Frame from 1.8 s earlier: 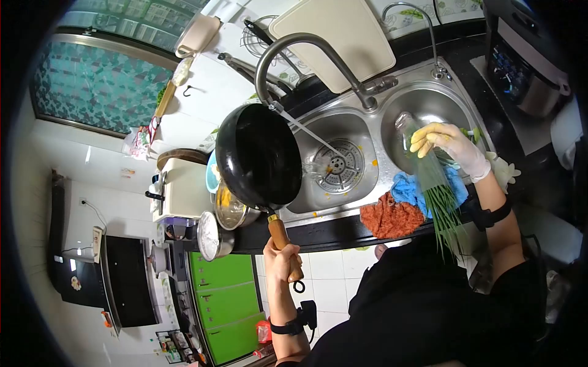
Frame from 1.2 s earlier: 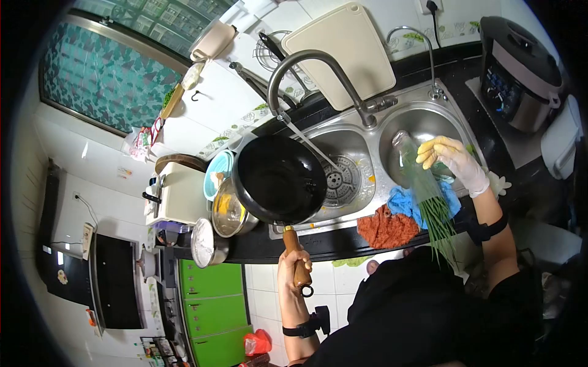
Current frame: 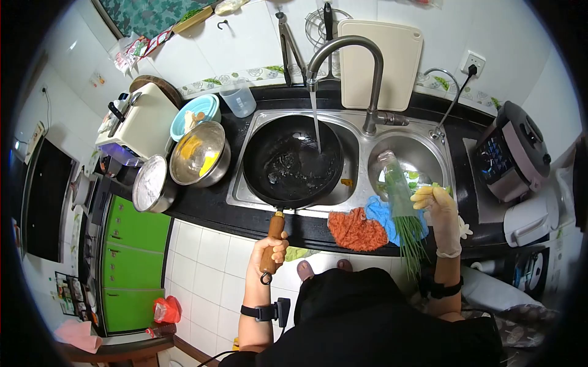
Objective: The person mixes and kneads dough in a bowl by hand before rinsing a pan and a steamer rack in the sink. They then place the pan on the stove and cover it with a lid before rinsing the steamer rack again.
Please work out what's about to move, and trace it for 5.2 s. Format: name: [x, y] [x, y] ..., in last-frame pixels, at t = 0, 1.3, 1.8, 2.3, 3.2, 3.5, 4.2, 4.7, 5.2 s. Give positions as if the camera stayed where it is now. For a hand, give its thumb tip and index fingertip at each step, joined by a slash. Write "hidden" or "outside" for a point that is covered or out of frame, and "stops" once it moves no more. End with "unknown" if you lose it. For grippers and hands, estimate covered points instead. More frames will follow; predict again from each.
right hand: [438, 190]/[420, 192] [432, 195]/[419, 193] [433, 197]/[420, 194] [435, 200]/[421, 200] [436, 199]/[422, 199] [436, 199]/[421, 199] [435, 196]/[420, 195] [435, 194]/[421, 194] [440, 173]/[426, 174]

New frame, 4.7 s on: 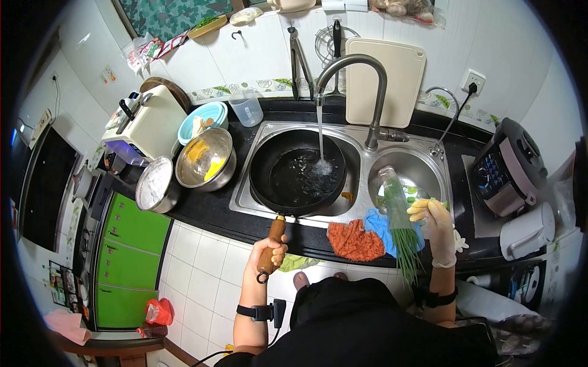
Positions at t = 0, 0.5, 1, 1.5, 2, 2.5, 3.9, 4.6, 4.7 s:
black wok with wooden handle: [298, 173] [298, 172] [296, 171] [300, 168] [300, 166] [296, 165] [291, 165] [287, 165] [286, 164]
right hand: [431, 206]/[418, 205] [436, 186]/[423, 186] [420, 142]/[408, 148] [409, 120]/[399, 126] [415, 106]/[404, 110] [419, 106]/[407, 108] [418, 108]/[408, 108] [414, 109]/[401, 109] [398, 119]/[384, 122]

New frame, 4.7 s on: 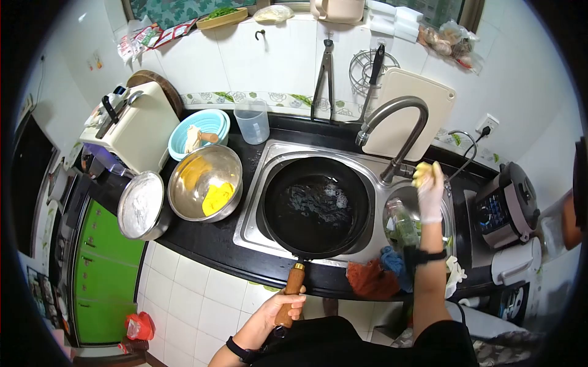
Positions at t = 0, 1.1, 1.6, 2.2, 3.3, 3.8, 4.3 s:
black wok with wooden handle: [316, 207] [309, 209] [291, 231] [110, 321] [39, 255] [40, 248] [40, 245]
left hand: [303, 298]/[303, 290] [315, 302]/[313, 295] [295, 337]/[296, 326] outside [51, 277]/[52, 275] [48, 264]/[48, 263] [47, 258]/[48, 257]
right hand: [435, 169]/[421, 169] [303, 272]/[284, 283] [291, 295]/[278, 301] [136, 360]/outside [48, 272]/[53, 277] [45, 260]/[50, 269] [44, 255]/[48, 264]

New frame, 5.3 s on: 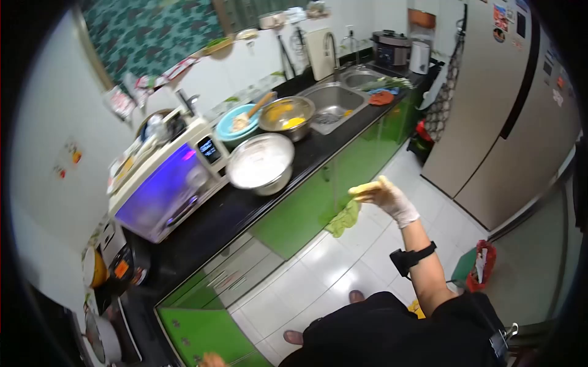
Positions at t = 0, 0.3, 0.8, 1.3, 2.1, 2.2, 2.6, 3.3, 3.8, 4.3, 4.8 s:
round perforated metal steamer rack: [326, 117] [326, 117] [326, 117] [326, 117] [323, 128] [323, 129] [338, 103] [339, 91] [336, 94] [328, 80] [333, 91]
left hand: [198, 363]/[200, 358] [333, 190]/[328, 189] [338, 122]/[335, 124] [336, 116]/[335, 118] [376, 147]/[377, 152] [374, 149]/[375, 154] [351, 118]/[349, 121] [335, 83]/[333, 83] [346, 94]/[344, 88] [349, 91]/[338, 86] [329, 98]/[319, 99]
right hand: [382, 176]/[358, 189] [457, 137]/[442, 139] [376, 78]/[375, 85] [356, 73]/[346, 69] [323, 148]/[321, 150] [326, 145]/[323, 147] [338, 99]/[338, 100] [336, 78]/[335, 79] [340, 89]/[338, 91] [338, 75]/[336, 76] [344, 82]/[342, 85]

